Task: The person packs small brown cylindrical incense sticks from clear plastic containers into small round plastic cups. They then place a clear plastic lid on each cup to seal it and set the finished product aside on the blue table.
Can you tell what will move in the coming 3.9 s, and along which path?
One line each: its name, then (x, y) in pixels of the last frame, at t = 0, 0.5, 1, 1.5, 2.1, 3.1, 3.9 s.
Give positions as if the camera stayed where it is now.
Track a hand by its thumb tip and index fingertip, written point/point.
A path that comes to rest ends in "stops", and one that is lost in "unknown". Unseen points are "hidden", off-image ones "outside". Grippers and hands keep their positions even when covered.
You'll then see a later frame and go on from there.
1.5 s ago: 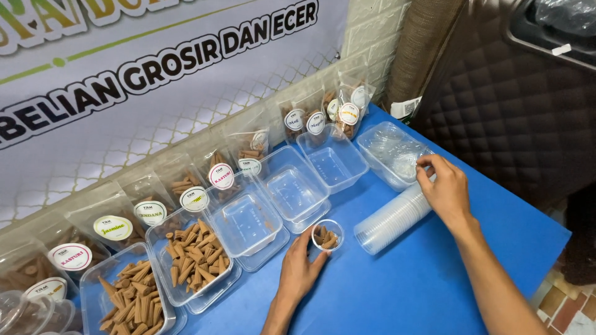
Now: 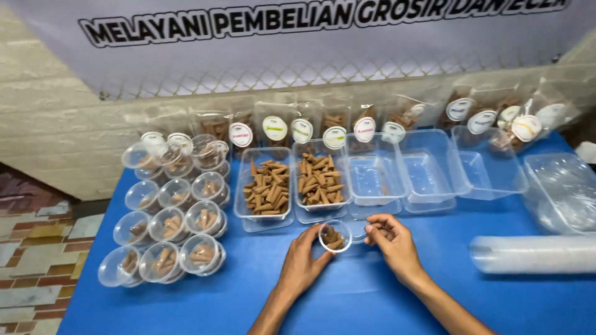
clear round plastic lid: (359, 231) (353, 232) (348, 228) (348, 227) (346, 228) (344, 226) (342, 225)
left hand: (334, 253)/(327, 227) (330, 248)/(313, 219) (338, 218)/(340, 211) (341, 221)/(341, 212) (338, 219)/(340, 215) (330, 216)/(331, 214) (339, 218)/(337, 206)
right hand: (368, 228)/(367, 221) (365, 230)/(363, 223) (350, 220)/(348, 213) (352, 212)/(345, 209) (350, 215)/(347, 210) stops

